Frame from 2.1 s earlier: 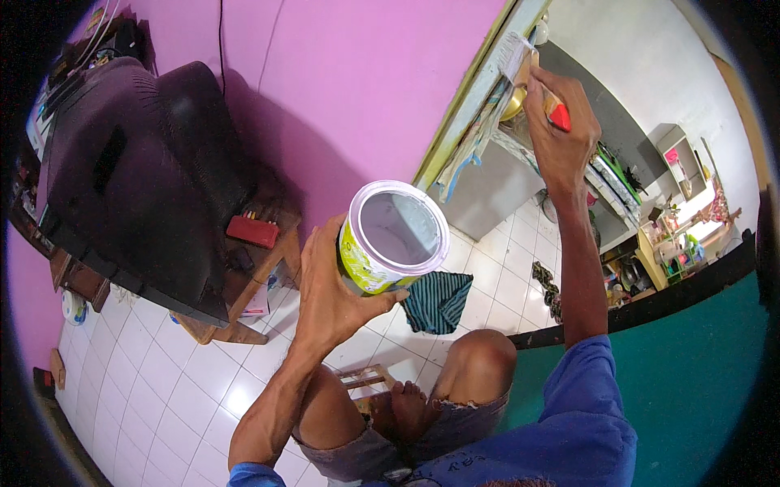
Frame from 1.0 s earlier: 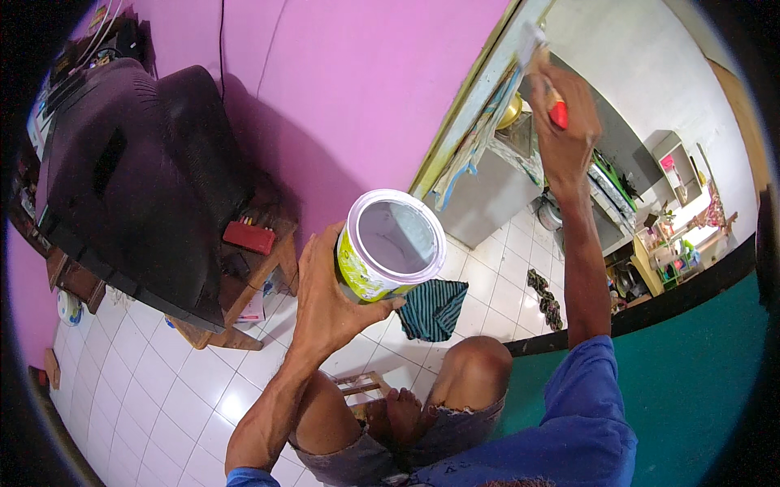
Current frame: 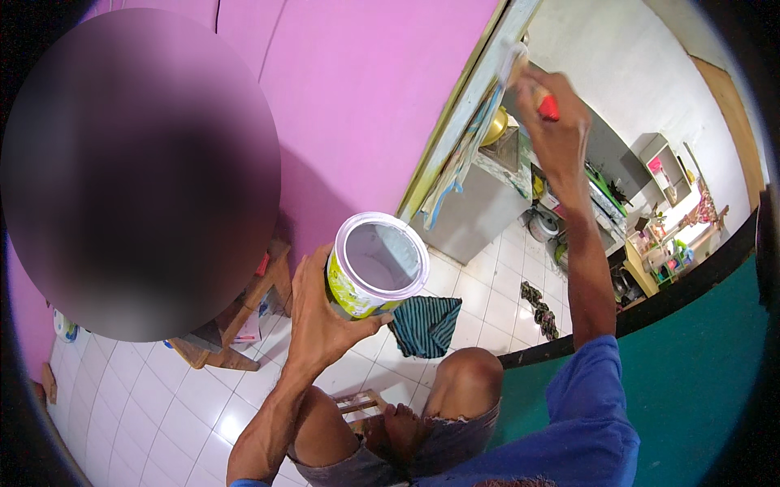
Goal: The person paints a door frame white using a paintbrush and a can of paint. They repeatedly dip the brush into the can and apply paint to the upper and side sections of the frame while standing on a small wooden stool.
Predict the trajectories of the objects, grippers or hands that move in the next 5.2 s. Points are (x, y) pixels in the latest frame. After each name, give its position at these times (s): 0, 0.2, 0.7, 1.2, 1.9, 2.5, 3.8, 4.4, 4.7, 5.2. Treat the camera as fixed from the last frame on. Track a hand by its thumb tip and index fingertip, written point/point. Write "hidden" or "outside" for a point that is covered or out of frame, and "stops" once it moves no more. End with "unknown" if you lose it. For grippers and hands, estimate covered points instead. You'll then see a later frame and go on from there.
yellow-green paint can: (375, 265) (378, 265) (365, 262) (362, 264) (304, 287) (330, 349) (332, 361) stops
red-tipped paintbrush: (530, 79) (522, 96) (477, 153) (438, 207) (447, 209) (422, 236) (413, 248) (433, 219) stops
left hand: (379, 318)/(336, 248) (382, 317)/(339, 249) (375, 316)/(327, 251) (373, 315)/(324, 249) (333, 337)/(275, 284) (351, 377)/(309, 336) (356, 390)/(314, 357) stops
right hand: (521, 86)/(528, 72) (515, 92)/(522, 81) (473, 165)/(474, 146) (433, 222)/(434, 200) (439, 224)/(440, 206) (416, 243)/(415, 233) (414, 260)/(412, 250) (427, 237)/(428, 226) (428, 236)/(430, 226) (430, 225)/(432, 213)

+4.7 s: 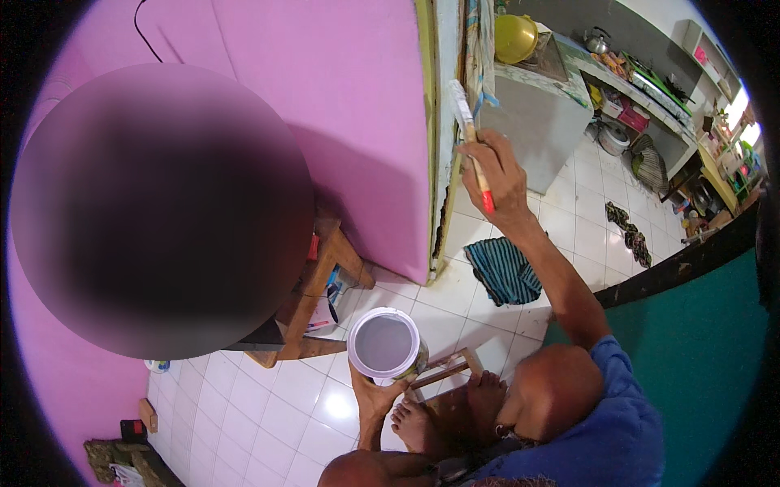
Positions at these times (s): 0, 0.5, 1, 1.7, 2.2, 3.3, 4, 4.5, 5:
yellow-green paint can: (386, 346) (388, 344) (386, 345) (390, 344) (384, 329) (381, 329) (379, 333) (380, 341) (389, 332)
red-tipped paintbrush: (472, 142) (467, 142) (476, 124) (474, 117) (469, 220) (377, 320) (372, 324) (377, 337) (389, 325)
cream rag with blue trim: (480, 54) (480, 54) (480, 54) (480, 54) hidden (473, 46) (543, 107) (509, 221) (482, 283)
left hand: (412, 377)/(366, 343) (415, 375)/(367, 341) (417, 376)/(366, 339) (416, 374)/(369, 336) (413, 358)/(363, 321) (412, 359)/(362, 323) (409, 370)/(362, 338) (410, 379)/(363, 346) (411, 362)/(366, 326)
right hand: (468, 170)/(465, 156) (465, 156)/(460, 139) (469, 137)/(465, 117) (467, 122)/(462, 102) (474, 231)/(464, 213) outside (539, 25)/(539, 30) (529, 186)/(529, 191) (482, 262)/(463, 239)

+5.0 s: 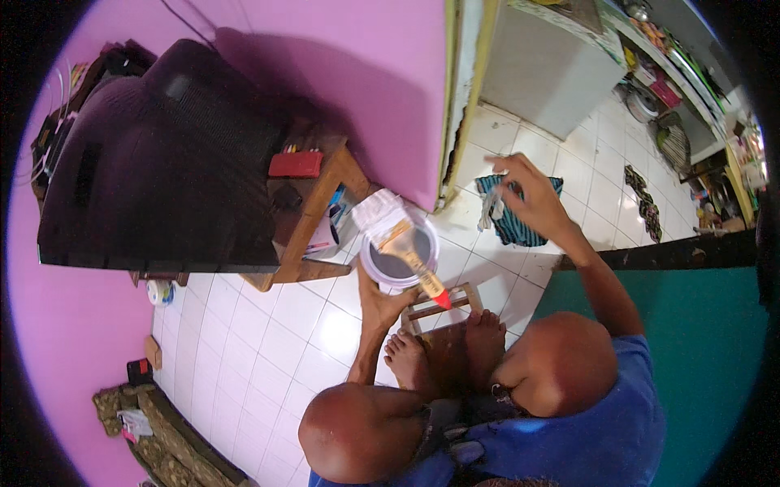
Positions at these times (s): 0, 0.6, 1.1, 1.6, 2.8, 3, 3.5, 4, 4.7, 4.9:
yellow-green paint can: (400, 252) (423, 237) (435, 244) (433, 242) (426, 237) (413, 239) (401, 217) (390, 236) (386, 241) (384, 242)
red-tipped paintbrush: (401, 245) (453, 202) (426, 228) (436, 222) (480, 203) (474, 222) (502, 162) (531, 40) (526, 47) (539, 58)
left hand: (420, 287)/(376, 243) (436, 273)/(394, 224) (447, 278)/(402, 224) (445, 277)/(400, 224) (440, 273)/(400, 224) (431, 276)/(391, 231) (421, 261)/(387, 219) (408, 277)/(374, 235) (408, 281)/(375, 242) (404, 280)/(371, 241)
right hand: (505, 190)/(489, 163) (478, 230)/(463, 205) (438, 236)/(429, 220) (448, 228)/(443, 214) (527, 170)/(507, 182) (519, 195)/(501, 211) (542, 156)/(520, 157) (554, 51)/(541, 51) (548, 49)/(537, 48) (547, 49)/(536, 50)

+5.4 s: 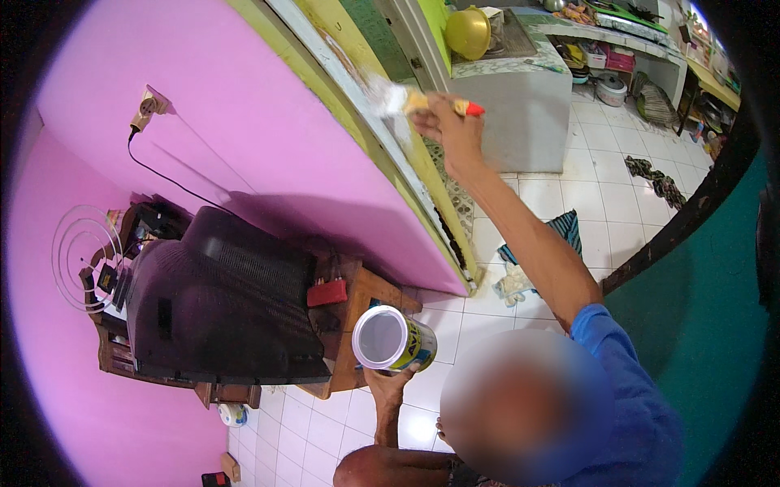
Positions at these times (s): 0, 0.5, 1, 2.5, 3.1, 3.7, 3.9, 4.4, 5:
red-tipped paintbrush: (422, 103) (405, 109) (398, 79) (417, 99) (438, 158) (404, 23) (411, 66) (377, 21) (415, 67)
right hand: (431, 93)/(424, 94) (398, 120)/(391, 97) (408, 102)/(397, 80) (421, 112)/(405, 94) (441, 162)/(425, 148) (413, 19)/(405, 20) (421, 60)/(419, 65) (402, 0)/(396, 5) (431, 65)/(425, 66)

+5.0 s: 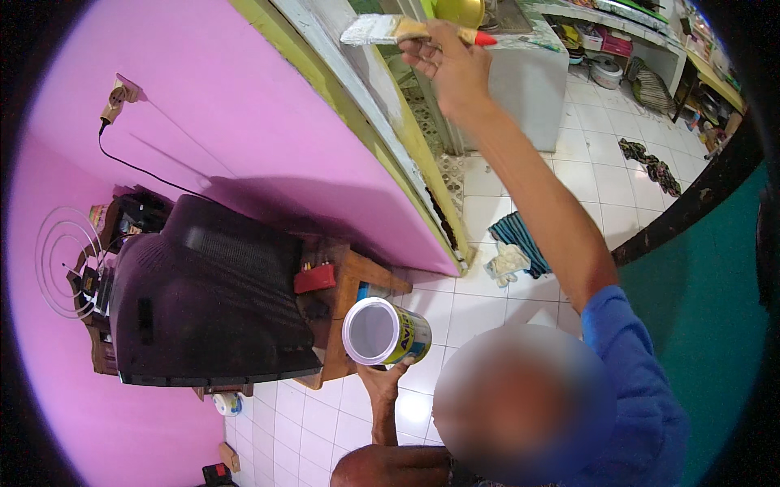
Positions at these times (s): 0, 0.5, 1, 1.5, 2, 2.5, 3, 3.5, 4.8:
red-tipped paintbrush: (413, 30) (417, 106) (385, 120) (397, 116) (388, 94) (420, 59) (465, 149) (435, 125) (423, 131)
right hand: (433, 28)/(424, 29) (420, 128)/(415, 111) (395, 138)/(382, 125) (401, 138)/(388, 127) (398, 113)/(385, 98) (430, 90)/(419, 68) (465, 162)/(460, 150) (456, 118)/(444, 112) (444, 150)/(416, 135)

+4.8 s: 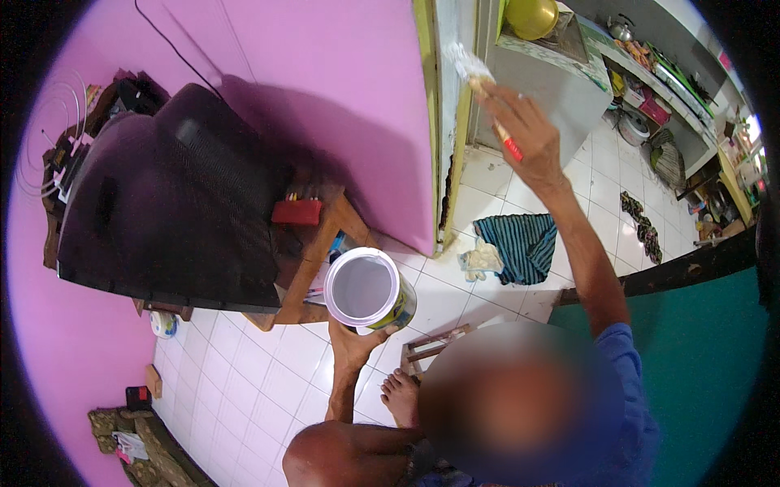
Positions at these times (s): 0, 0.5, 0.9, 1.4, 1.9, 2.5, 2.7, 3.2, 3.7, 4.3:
yellow-green paint can: (369, 291) (372, 292) (372, 291) (370, 292) (365, 295) (360, 296) (355, 299) (358, 297) (357, 296) (353, 300)
red-tipped paintbrush: (485, 96) (482, 151) (477, 159) (492, 143) (474, 167) (486, 180) (483, 130) (479, 153) (511, 99) (462, 175)
left hand: (394, 328)/(358, 292) (397, 328)/(359, 292) (398, 330)/(356, 290) (396, 329)/(358, 293) (392, 331)/(355, 295) (385, 326)/(351, 293) (379, 330)/(342, 293) (381, 328)/(349, 292) (380, 326)/(347, 293) (377, 332)/(339, 297)
right hand: (495, 124)/(480, 97) (491, 162)/(478, 147) (487, 178)/(473, 167) (494, 165)/(488, 150) (477, 188)/(473, 174) (487, 179)/(486, 170) (482, 125)/(479, 123) (494, 148)/(488, 147) (522, 105)/(514, 97) (461, 167)/(454, 153)

